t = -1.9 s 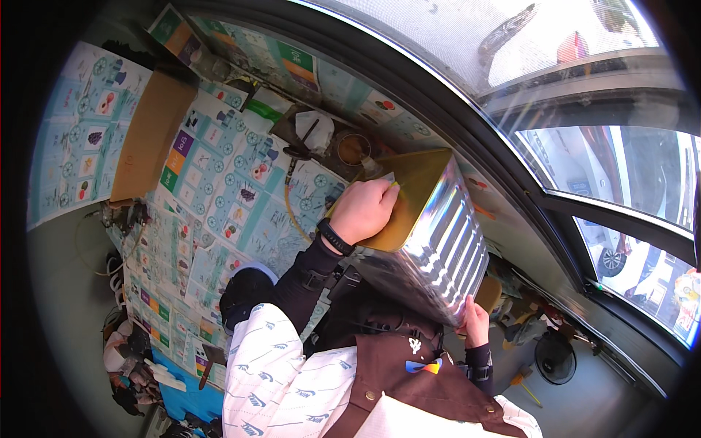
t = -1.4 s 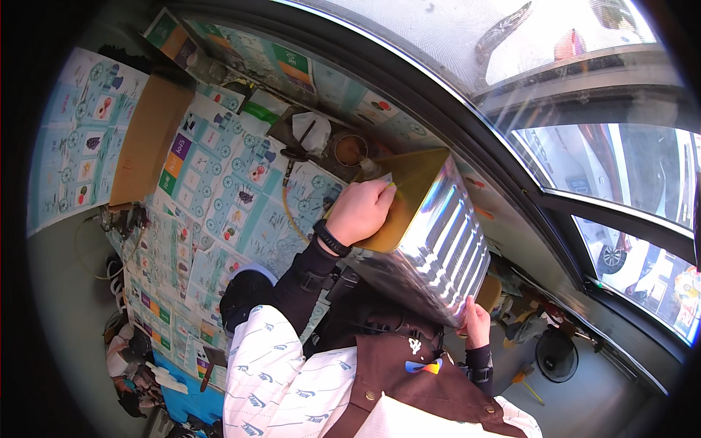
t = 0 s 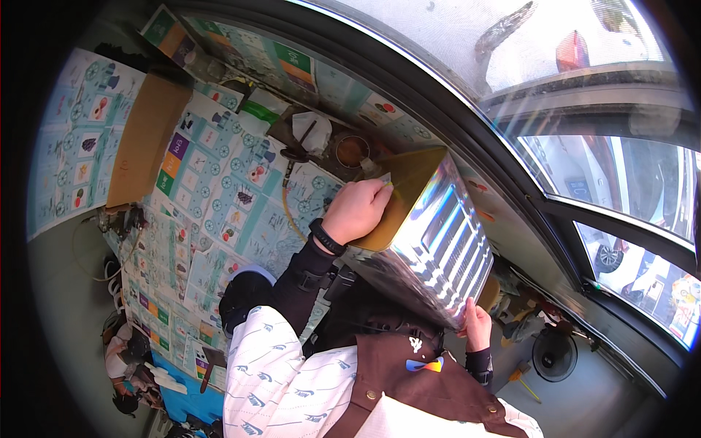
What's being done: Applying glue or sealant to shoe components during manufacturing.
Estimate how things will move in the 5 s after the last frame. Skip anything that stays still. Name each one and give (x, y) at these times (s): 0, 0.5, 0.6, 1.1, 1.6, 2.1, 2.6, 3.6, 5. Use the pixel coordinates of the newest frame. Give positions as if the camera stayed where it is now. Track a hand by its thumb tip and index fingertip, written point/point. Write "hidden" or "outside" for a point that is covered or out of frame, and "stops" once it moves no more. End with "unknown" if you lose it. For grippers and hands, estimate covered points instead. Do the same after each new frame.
right hand: (472, 296)/(464, 314) (467, 298)/(462, 316) (468, 298)/(461, 316) (466, 298)/(464, 318) (464, 296)/(461, 315) (462, 295)/(460, 314) (462, 292)/(459, 311) (462, 286)/(459, 305) (464, 283)/(461, 300)

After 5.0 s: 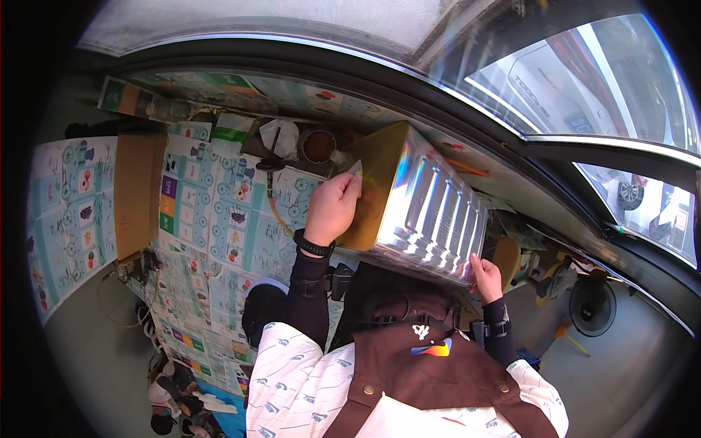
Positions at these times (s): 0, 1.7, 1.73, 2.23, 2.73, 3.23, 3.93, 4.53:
large metal can with gold top: (410, 204) (409, 197) (409, 197) (410, 205) (449, 267) (473, 280) (462, 266) (474, 270)
small white cap: hidden hidden hidden (310, 276) (310, 276) (310, 276) (310, 276) (299, 257)
left hand: (360, 174)/(353, 190) (369, 179)/(363, 193) (371, 181)/(364, 195) (433, 214)/(420, 227) (512, 309)/(497, 311) (477, 276)/(465, 279) (471, 270)/(462, 265) (297, 252)/(284, 258)
right hand: (473, 253)/(474, 272) (479, 232)/(472, 249) (479, 231)/(472, 248) (471, 226)/(462, 240) (467, 251)/(452, 258) (456, 318)/(456, 317) (471, 326)/(470, 328) (487, 309)/(486, 311)

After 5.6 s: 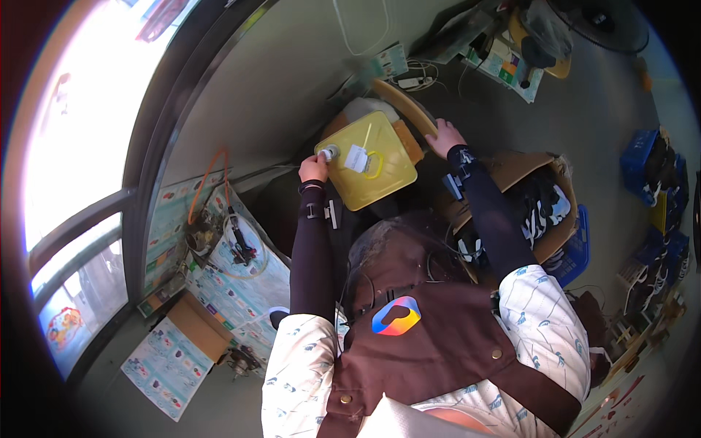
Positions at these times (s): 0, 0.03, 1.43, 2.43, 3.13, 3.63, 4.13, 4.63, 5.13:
large metal can with gold top: (367, 161) (367, 161) (369, 160) (307, 222) (316, 204) (291, 193) hidden hidden hidden
small white cap: (326, 154) (322, 155) (333, 155) (282, 224) hidden hidden hidden hidden hidden
wooden chair with checkered cushion: (378, 123) (378, 123) (376, 127) (380, 142) (394, 139) (394, 135) (394, 133) (360, 150) (352, 153)
glue pot lid with hose: (204, 259) (204, 259) (204, 259) (204, 259) (204, 259) (204, 259) (204, 259) (204, 259) (192, 274)
left hand: (319, 150)/(319, 160) (317, 150)/(318, 161) (395, 163)/(384, 164) (307, 214)/(312, 224) (306, 202)/(310, 208) (305, 184)/(306, 190) (342, 180)/(341, 183) (223, 253)/(220, 261) (202, 280)/(203, 283)
right hand: (427, 132)/(437, 119) (424, 133)/(435, 120) (434, 130)/(443, 125) (448, 128)/(455, 120) (466, 127)/(474, 120) (470, 126)/(476, 119) (467, 121)/(473, 112) (397, 124)/(395, 104) (368, 140)/(369, 125)

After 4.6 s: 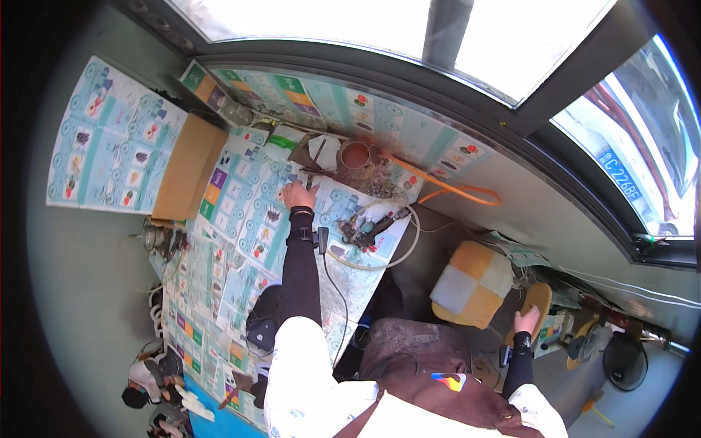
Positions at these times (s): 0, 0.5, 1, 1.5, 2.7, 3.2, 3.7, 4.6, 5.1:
wooden chair with checkered cushion: (480, 287) (481, 287) (472, 270) stops
glue pot lid with hose: (311, 174) (298, 163) (360, 159) (358, 152) (350, 162) stops
black shoe upper with white lining: (264, 320) (264, 320) (264, 320) (264, 320) (264, 320) (271, 322) (259, 313) (274, 377) (271, 307)
left hand: (315, 182)/(301, 179) (294, 181)/(286, 181) (348, 155)/(341, 149) (350, 152)/(346, 156) (359, 178)/(329, 164) (264, 346)/(254, 354) (239, 345)/(243, 337) (256, 370)/(248, 357) (264, 341)/(265, 327)
right hand: (519, 311)/(532, 303) (503, 298)/(512, 292) (485, 267)/(489, 262) (490, 248)/(493, 245) (464, 243)/(466, 237) (402, 238)/(388, 232) (385, 221)/(368, 212) (362, 243)/(349, 233) (375, 225)/(360, 218)

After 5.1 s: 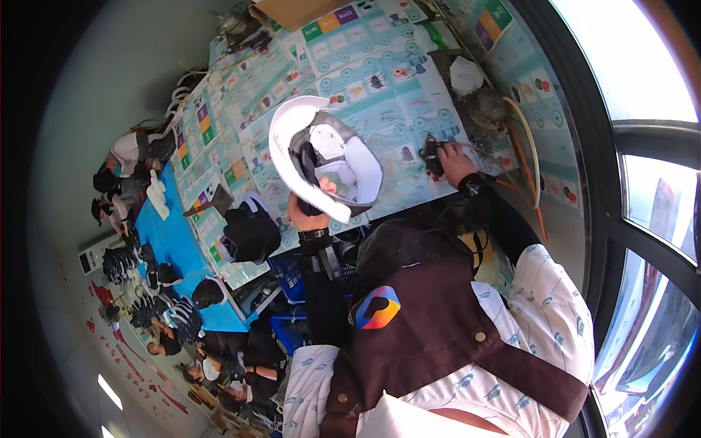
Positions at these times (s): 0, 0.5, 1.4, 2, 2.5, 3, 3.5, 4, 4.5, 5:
glue spray gun with red knobs: (434, 157) (438, 149) (397, 165) (396, 174) (396, 170) (398, 182) (382, 183) (377, 178) stops
black shoe upper with white lining: (325, 160) (349, 159) (351, 175) (350, 173) (350, 174) (351, 174) (328, 192) (337, 190) stops
left hand: (294, 185)/(307, 174) (314, 175)/(317, 164) (324, 151)/(321, 157) (323, 148)/(322, 150) (323, 151)/(324, 152) (326, 153)/(327, 154) (304, 177)/(304, 173) stops
right hand: (449, 160)/(443, 144) (445, 161)/(438, 150) (407, 170)/(405, 165) (407, 177)/(404, 172) (406, 173)/(402, 168) (410, 184)/(408, 178) (394, 183)/(389, 180) (388, 184)/(382, 179) stops

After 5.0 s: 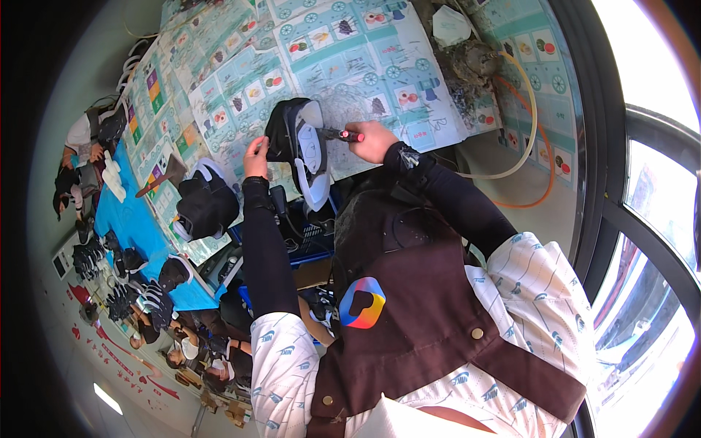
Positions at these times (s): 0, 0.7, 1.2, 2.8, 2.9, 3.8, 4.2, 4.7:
glue spray gun with red knobs: (342, 136) (338, 146) (339, 144) (333, 133) (333, 135) (346, 140) (350, 135) (360, 146)
black shoe upper with white lining: (298, 148) (296, 150) (297, 150) (300, 146) (300, 146) (301, 147) (302, 147) (312, 142)
right hand: (353, 142)/(347, 138) (349, 149)/(341, 143) (350, 146)/(344, 141) (340, 140)/(339, 134) (340, 140)/(339, 135) (355, 140)/(352, 137) (358, 141)/(355, 138) (359, 164)/(356, 158)

